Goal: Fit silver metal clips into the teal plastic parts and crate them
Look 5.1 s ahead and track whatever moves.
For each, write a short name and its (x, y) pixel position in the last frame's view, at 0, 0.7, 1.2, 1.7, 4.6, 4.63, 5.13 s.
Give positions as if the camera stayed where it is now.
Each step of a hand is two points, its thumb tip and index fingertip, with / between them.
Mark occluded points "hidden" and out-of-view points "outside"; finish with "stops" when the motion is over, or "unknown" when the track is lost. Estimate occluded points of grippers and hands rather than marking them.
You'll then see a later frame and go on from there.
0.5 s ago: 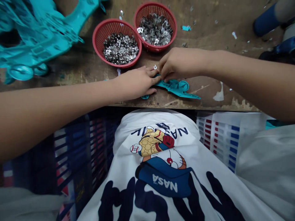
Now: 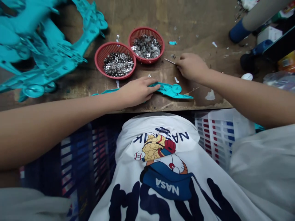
teal curved plastic part: (150, 90) (146, 88) (146, 85) (145, 85) (199, 35) stops
teal curved plastic part: hidden hidden hidden hidden (143, 84) (143, 84) (152, 88)
thin metal tweezers: (171, 62) (173, 65) (174, 69) (167, 72) (173, 69) stops
left hand: (151, 93)/(160, 89) (149, 92)/(158, 84) (147, 92)/(159, 83) (149, 91)/(156, 85) (187, 129)/(178, 148) (187, 129)/(178, 148) (145, 101)/(154, 94)
right hand: (181, 66)/(178, 67) (170, 88)/(168, 91) (169, 77)/(166, 79) (163, 80)/(158, 78) (136, 51)/(134, 53) (136, 52)/(134, 53) (162, 38)/(161, 41)

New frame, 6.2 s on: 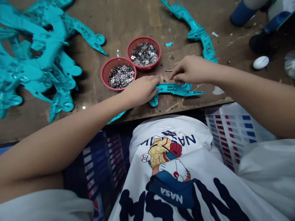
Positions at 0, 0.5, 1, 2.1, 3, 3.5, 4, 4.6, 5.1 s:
teal curved plastic part: (155, 92) (154, 92) (153, 92) (156, 94) (154, 93) (149, 97) stops
small silver metal clip: hidden hidden hidden hidden hidden hidden hidden (121, 64) (159, 68)
left hand: (156, 90)/(158, 88) (161, 85)/(165, 87) (159, 82)/(163, 83) (162, 89)/(164, 73) (159, 98)/(161, 97) (124, 80)/(121, 80) (128, 67)/(123, 65) (127, 67)/(122, 64) (160, 66)/(142, 62)
right hand: (167, 81)/(167, 80) (167, 88)/(170, 87) (172, 85)/(170, 85) (166, 83)/(164, 81) (170, 88)/(168, 89) (158, 63)/(162, 56) (158, 83)/(156, 80) (162, 84)/(156, 84) (153, 74)/(150, 69)

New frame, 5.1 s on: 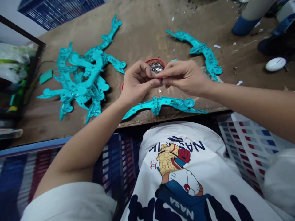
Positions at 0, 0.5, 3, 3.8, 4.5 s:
thin metal tweezers: hidden hidden hidden (168, 86) (167, 79)
right hand: (156, 85)/(155, 82) (160, 89)/(158, 89) (174, 99)/(174, 97) (167, 91)/(168, 90) (165, 86)/(158, 84)

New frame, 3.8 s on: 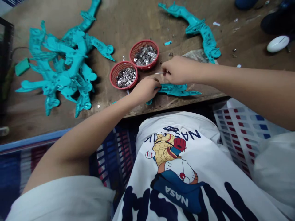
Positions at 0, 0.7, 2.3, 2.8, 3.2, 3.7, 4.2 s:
teal curved plastic part: (154, 91) (148, 94) (157, 89) stops
thin metal tweezers: (161, 73) (159, 64) hidden (177, 75) (173, 69) (167, 62) (162, 76)
left hand: (157, 90)/(161, 89) (158, 70)/(156, 75) (158, 92)/(163, 85) (158, 92)/(164, 84) (159, 91)/(165, 86) (157, 92)/(164, 86) (157, 92)/(163, 87)
right hand: (160, 79)/(161, 77) (157, 71)/(149, 71) unknown

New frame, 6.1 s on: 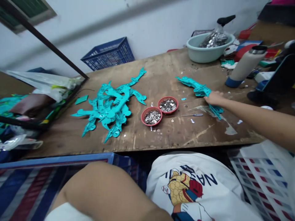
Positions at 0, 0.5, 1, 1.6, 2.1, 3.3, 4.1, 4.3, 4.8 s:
teal curved plastic part: (203, 90) (205, 91) (203, 89) (199, 84) stops
teal curved plastic part: hidden hidden hidden (150, 82) (180, 131) (175, 130) stops

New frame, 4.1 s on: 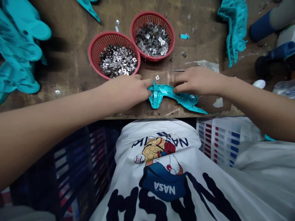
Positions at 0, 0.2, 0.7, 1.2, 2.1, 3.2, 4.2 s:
teal curved plastic part: (156, 94) (157, 95) (157, 94) (157, 95) (151, 94) (150, 96) (146, 91)
small silver metal clip: hidden hidden hidden hidden hidden (160, 27) (174, 86)
left hand: (138, 97)/(141, 98) (137, 96)/(141, 98) (142, 101)/(145, 100) (142, 100)/(145, 99) (142, 104)/(157, 100) (154, 86)/(157, 83) (133, 66)/(136, 69)
right hand: (178, 90)/(173, 93) (178, 92)/(176, 95) (179, 91)/(176, 94) (178, 90)/(174, 94) (148, 47)/(144, 41) (151, 41)/(161, 34) (168, 91)/(171, 85)

